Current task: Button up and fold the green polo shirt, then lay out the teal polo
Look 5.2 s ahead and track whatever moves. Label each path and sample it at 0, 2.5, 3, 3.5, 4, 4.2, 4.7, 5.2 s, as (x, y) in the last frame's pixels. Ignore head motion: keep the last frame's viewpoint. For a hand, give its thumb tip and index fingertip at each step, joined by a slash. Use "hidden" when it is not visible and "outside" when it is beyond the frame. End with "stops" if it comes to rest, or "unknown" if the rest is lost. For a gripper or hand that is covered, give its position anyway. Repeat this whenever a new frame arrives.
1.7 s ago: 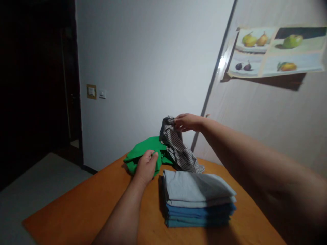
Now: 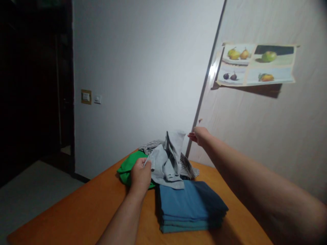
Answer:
light grey shirt: (168, 162) hidden (151, 164) stops
blue shirt: (192, 200) (192, 200) (184, 201) (209, 174) (194, 195) (190, 208) (190, 208) (194, 208)
right hand: (190, 128)/(190, 128) (184, 151)/(183, 149) (187, 218)/(184, 203) (206, 135)/(205, 139) (201, 135)/(200, 137) (204, 157)/(205, 160) (211, 233)/(203, 210) (203, 174)/(203, 179)

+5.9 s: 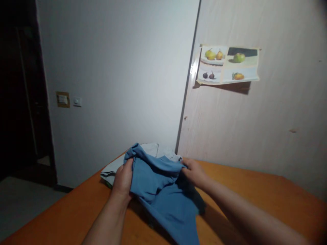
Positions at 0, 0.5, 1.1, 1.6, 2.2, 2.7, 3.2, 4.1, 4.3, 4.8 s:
blue shirt: (161, 187) (163, 189) (180, 137) (150, 155) stops
teal polo shirt: (199, 203) (199, 203) (199, 203) (199, 203) (172, 202) (208, 223) (207, 233) (205, 208) (208, 215) (202, 223)
left hand: (136, 157)/(139, 163) (141, 157)/(144, 160) (130, 160)/(131, 160) unknown
right hand: (181, 169)/(180, 171) (177, 153)/(175, 157) (192, 110)/(193, 110) (146, 141)/(148, 134) (193, 222)/(187, 209) (219, 189)/(218, 192) unknown

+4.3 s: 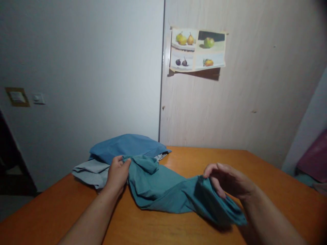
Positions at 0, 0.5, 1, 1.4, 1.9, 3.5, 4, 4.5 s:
teal polo shirt: (174, 191) (168, 198) (175, 193) (174, 193) (176, 194) hidden hidden (137, 153)
left hand: (130, 158)/(125, 156) (131, 157)/(127, 154) (133, 157)/(132, 155) (158, 185)/(160, 182) (155, 183)/(157, 181) (105, 160)/(106, 159) stops
right hand: (213, 165)/(204, 176) (169, 235)/(166, 212) (200, 165)/(199, 165) (186, 190)/(189, 186) (189, 164)/(192, 166) unknown

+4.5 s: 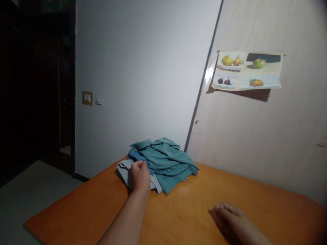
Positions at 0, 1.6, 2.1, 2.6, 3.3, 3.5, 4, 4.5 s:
left hand: (144, 162)/(142, 161) (179, 241)/(168, 221) (174, 236)/(167, 223) (175, 235)/(167, 224) (173, 235)/(169, 244) (173, 233)/(169, 243) (172, 232)/(168, 241) (171, 233)/(168, 239)
right hand: (216, 203)/(223, 219) (234, 218)/(241, 233) (230, 215)/(237, 228) (234, 219)/(234, 227) (236, 222)/(233, 226) (236, 223)/(235, 228) (237, 224)/(237, 230) (238, 226)/(238, 233)

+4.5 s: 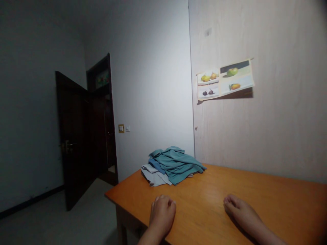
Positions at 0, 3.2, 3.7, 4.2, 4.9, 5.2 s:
black-and-white striped shirt: hidden hidden (185, 144) (203, 167) stops
light grey shirt: (154, 176) (154, 176) (178, 169) (169, 168) stops
blue shirt: (156, 165) (156, 165) (157, 164) (165, 163) stops
teal polo shirt: (176, 163) hidden (158, 154) (170, 157) (169, 159) (171, 157)
right hand: (226, 203)/(228, 209) (224, 197)/(222, 200) stops

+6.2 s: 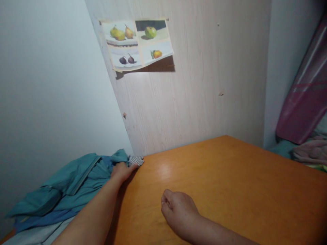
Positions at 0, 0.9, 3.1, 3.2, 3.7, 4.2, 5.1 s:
black-and-white striped shirt: (136, 161) hidden hidden hidden hidden hidden (128, 173)
teal polo shirt: (79, 184) (82, 186) (86, 185) (71, 190) (118, 209) (127, 198) (152, 216)
left hand: (133, 165)/(124, 161) (128, 203)/(128, 204) (86, 171)/(86, 168) (108, 174)/(111, 170) (116, 190)/(121, 195) (109, 194)/(94, 192) (133, 196)/(132, 205)
right hand: (166, 204)/(164, 206) (166, 201)/(166, 206) (166, 201)/(168, 206) (166, 201)/(168, 207) (164, 199)/(167, 205) (167, 199)/(169, 204) (163, 195)/(166, 183)

